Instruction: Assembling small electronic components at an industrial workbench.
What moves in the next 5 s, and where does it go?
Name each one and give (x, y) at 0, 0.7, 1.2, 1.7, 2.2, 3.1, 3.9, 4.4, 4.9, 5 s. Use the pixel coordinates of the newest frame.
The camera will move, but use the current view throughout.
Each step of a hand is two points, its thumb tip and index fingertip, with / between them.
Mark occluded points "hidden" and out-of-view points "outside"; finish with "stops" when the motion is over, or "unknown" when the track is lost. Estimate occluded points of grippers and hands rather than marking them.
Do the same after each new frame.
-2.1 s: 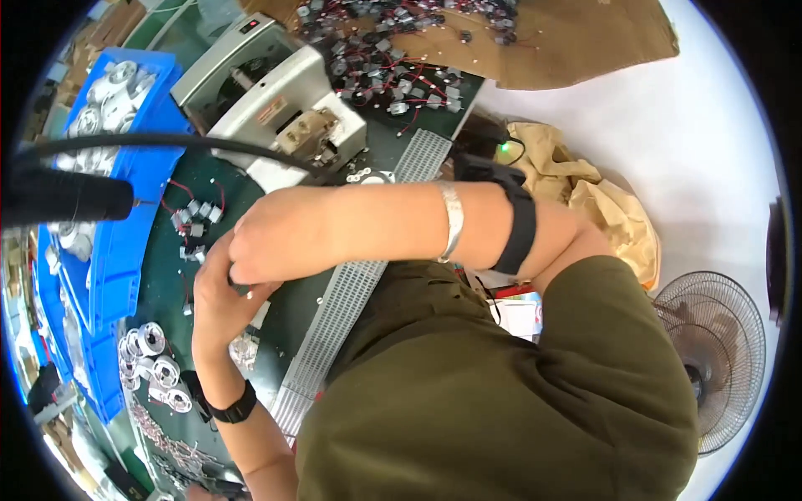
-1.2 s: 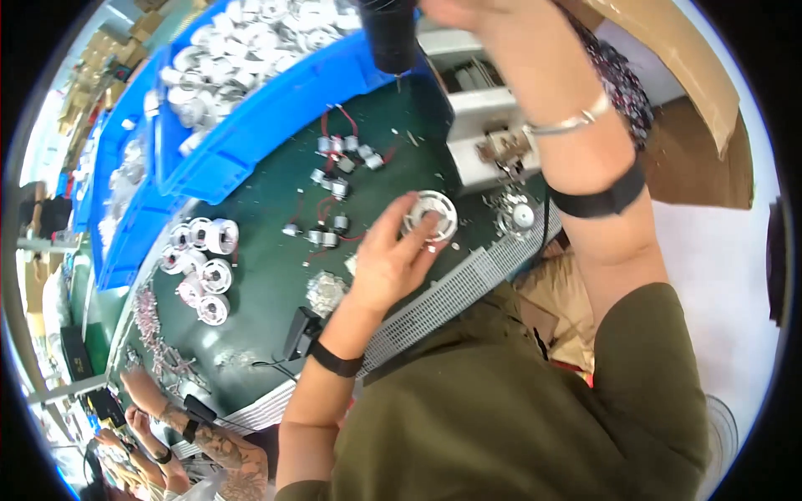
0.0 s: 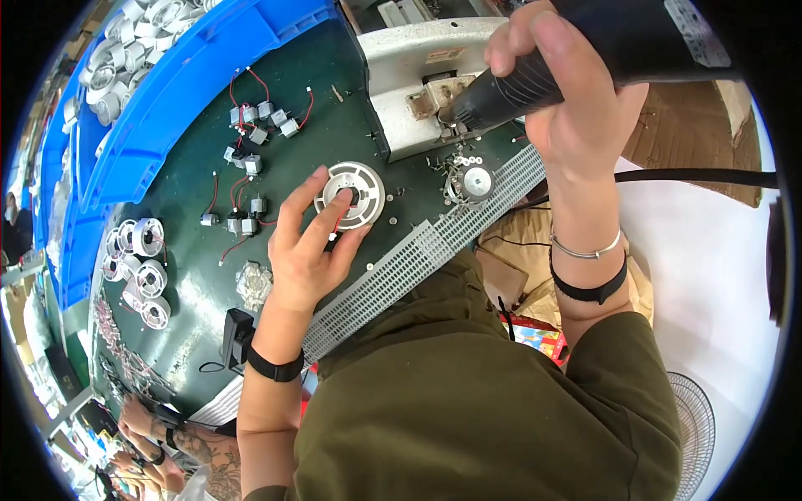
black electric screwdriver: (589, 53) (389, 57) (329, 85) (339, 69) outside hidden hidden hidden hidden hidden
white round plastic housing: (350, 197) (361, 188) (368, 185) (367, 185) (189, 200) (149, 280) stops
white round plastic housing: hidden hidden hidden hidden hidden hidden (91, 125) (360, 185) (353, 189) (349, 193)
small motor with red wires: (351, 195) (362, 188) (366, 186) (367, 187) (188, 202) (148, 281) stops
small motor with red wires: hidden hidden hidden hidden hidden (228, 218) (355, 170) (375, 175) (356, 187) (350, 191)
left hand: (359, 221)/(348, 189) (377, 214)/(357, 190) (383, 214)/(362, 191) (382, 215)/(361, 193) (234, 207)/(190, 196) (233, 227)/(204, 200) (109, 135)/(98, 137) (382, 210)/(341, 158) (377, 224)/(318, 154) (369, 220)/(320, 160)
right hand: (516, 16)/outside outside (455, 5)/outside (265, 90)/(281, 9) outside (240, 237)/(227, 173) (349, 192)/(343, 146) (386, 192)/(375, 155) (269, 108)/(278, 23) unknown

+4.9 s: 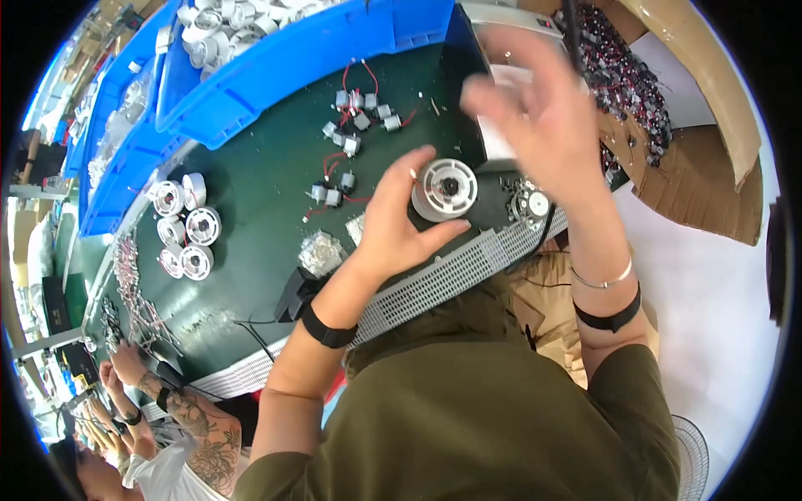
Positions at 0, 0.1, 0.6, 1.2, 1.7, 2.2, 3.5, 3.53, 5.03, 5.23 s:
black electric screwdriver: outside outside (523, 23) (618, 110) (628, 122) (550, 99) (548, 102) (548, 102) (567, 52) (565, 51)
white round plastic housing: (446, 188) (443, 190) (444, 189) (427, 195) (430, 195) (446, 188) (450, 187) (449, 187) (229, 176) (209, 195)
small motor with red wires: (449, 187) (443, 189) (446, 187) (442, 190) (443, 190) (449, 188) (450, 187) (450, 188) (223, 182) (218, 186)
left hand: (456, 223)/(425, 151) (450, 219)/(428, 155) (450, 223)/(445, 183) (441, 217)/(437, 186) (444, 217)/(438, 188) (455, 215)/(450, 189) (458, 215)/(450, 188) (458, 215)/(451, 188) (243, 185)/(216, 174) (230, 200)/(206, 179)
right hand: (443, 93)/(458, 38) outside unknown

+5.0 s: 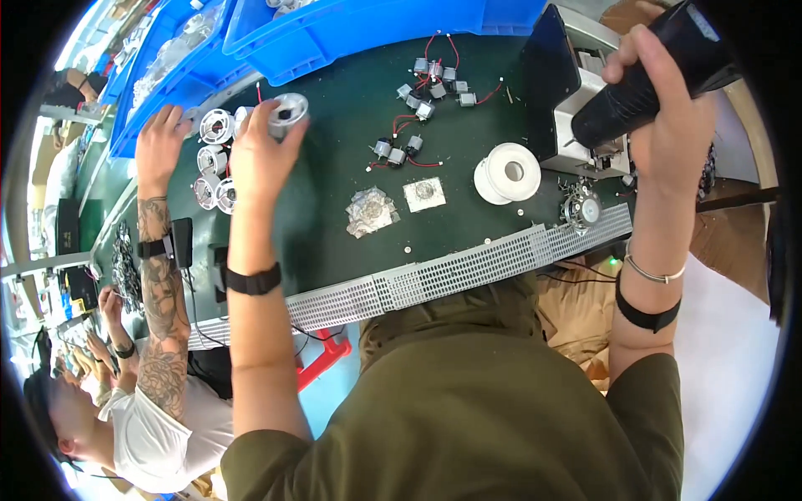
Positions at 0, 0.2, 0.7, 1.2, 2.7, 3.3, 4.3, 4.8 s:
black electric screwdriver: (652, 78) (648, 76) (648, 49) outside stops
white round plastic housing: (287, 113) (262, 127) stops
white round plastic housing: hidden hidden hidden hidden (327, 4) (472, 151) (517, 174) (517, 170)
small motor with red wires: (286, 113) (279, 116) (262, 126) stops
small motor with red wires: hidden hidden (360, 114) (458, 133) (506, 185) (570, 141) (518, 169) (517, 170)
left hand: (304, 122)/(277, 105) (286, 134)/(267, 107) (370, 132)/(364, 107) (436, 150)/(441, 140) (337, 2)/(324, 4) (474, 150)/(479, 126) (507, 196)/(524, 136) (511, 202)/(520, 156)
right hand: (650, 47)/(642, 28) (625, 36)/(634, 21) (628, 62)/(669, 51) (453, 146)/(449, 116) (505, 200)/(506, 169) (568, 158)/(579, 127) (534, 187)/(517, 164) unknown

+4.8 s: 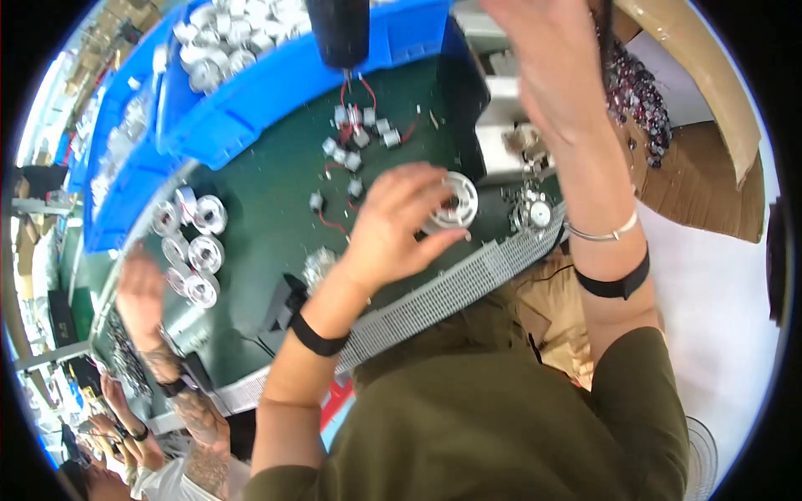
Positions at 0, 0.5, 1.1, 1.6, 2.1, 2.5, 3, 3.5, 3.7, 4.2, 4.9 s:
black electric screwdriver: (340, 28) (477, 33) (614, 116) (632, 128) (533, 116) (513, 116) (522, 116) (526, 123) (522, 124) (500, 127) (565, 120)
white round plastic housing: (451, 202) (450, 203) (450, 204) (449, 203) (452, 202) (450, 201) (452, 201) (453, 201) (452, 201) (454, 203) (408, 193)
small motor with red wires: (451, 202) (449, 203) (444, 204) (443, 204) (451, 202) (449, 201) (451, 201) (452, 201) (451, 201) (453, 202) (407, 194)
left hand: (453, 234)/(450, 188) (448, 229)/(446, 202) (445, 231)/(444, 203) (445, 228)/(443, 204) (454, 228)/(450, 204) (455, 228)/(452, 204) (457, 228)/(453, 204) (458, 228)/(454, 204) (457, 228)/(453, 204) (457, 231)/(454, 205) (413, 211)/(392, 187)
right hand: outside outside (619, 79)/(616, 48) (600, 107)/(611, 72) (518, 49)/(510, 5) (505, 69)/(493, 17) (529, 90)/(505, 17) (542, 90)/(503, 19) (536, 97)/(505, 20) (467, 92)/(464, 21) (589, 79)/(555, 92)

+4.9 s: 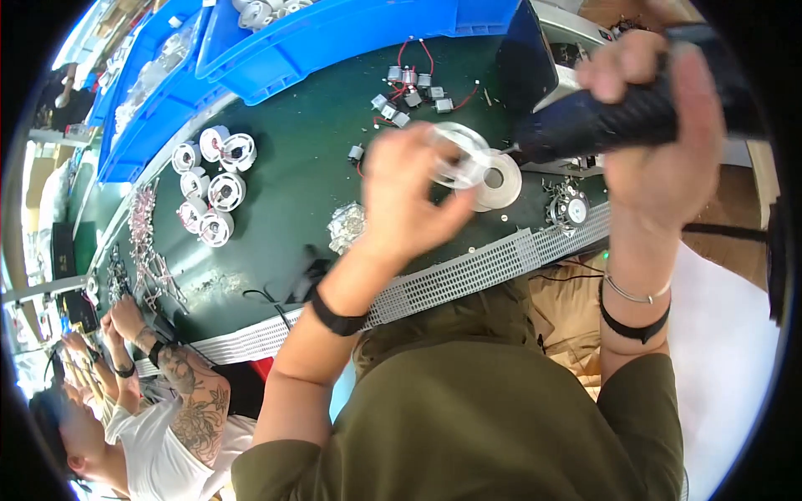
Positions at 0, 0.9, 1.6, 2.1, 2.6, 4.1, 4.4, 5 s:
black electric screwdriver: (639, 110) outside outside outside hidden (707, 97) (702, 126) (693, 136)
white round plastic housing: (459, 155) (261, 161) stops
white round plastic housing: hidden hidden outside (498, 175) (493, 178) (489, 176) (485, 179) (480, 180)
small motor with red wires: (456, 157) (261, 160) stops
small motor with red wires: (356, 153) (455, 166) (507, 167) (526, 162) (524, 164) (485, 177) (478, 179) (474, 180)
left hand: (456, 177)/(441, 147) (424, 136)/(423, 137) (289, 0)/outside (491, 204)/(495, 160) (489, 218)/(484, 138) (488, 207)/(491, 176) (483, 206)/(492, 175) (481, 206)/(489, 176)
right hand: (670, 77)/(639, 78) (438, 175)/(440, 123) (509, 179)/(513, 138) (537, 172)/(532, 144) (534, 179)/(533, 149) (681, 78)/(673, 71) (669, 102)/(669, 98) (655, 117)/(662, 108)

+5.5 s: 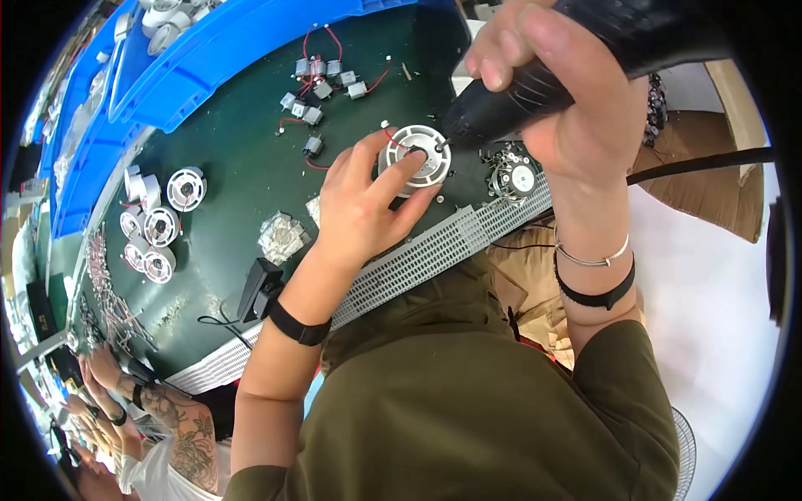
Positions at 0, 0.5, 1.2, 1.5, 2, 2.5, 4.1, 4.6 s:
black electric screwdriver: (583, 60) (565, 59) (565, 67) (565, 66) outside outside outside hidden
white round plastic housing: (417, 157) (420, 155) (418, 159) (415, 155) (177, 141) (148, 180) stops
small motor with red wires: (417, 155) (416, 156) (415, 159) (412, 155) (172, 145) (147, 181) stops
small motor with red wires: hidden hidden hidden hidden hidden (294, 100) (457, 118) (447, 139)
left hand: (425, 189)/(418, 158) (431, 190)/(422, 159) (431, 193)/(422, 162) (431, 192)/(423, 159) (211, 139)/(180, 127) (307, 113)/(296, 107) (447, 171)/(423, 112) (436, 186)/(403, 124)
right hand: (489, 75)/outside (477, 35)/outside (452, 63)/outside (459, 75)/(459, 27) (532, 0)/outside (477, 4)/outside (464, 132)/(469, 93) (456, 152)/(455, 119)

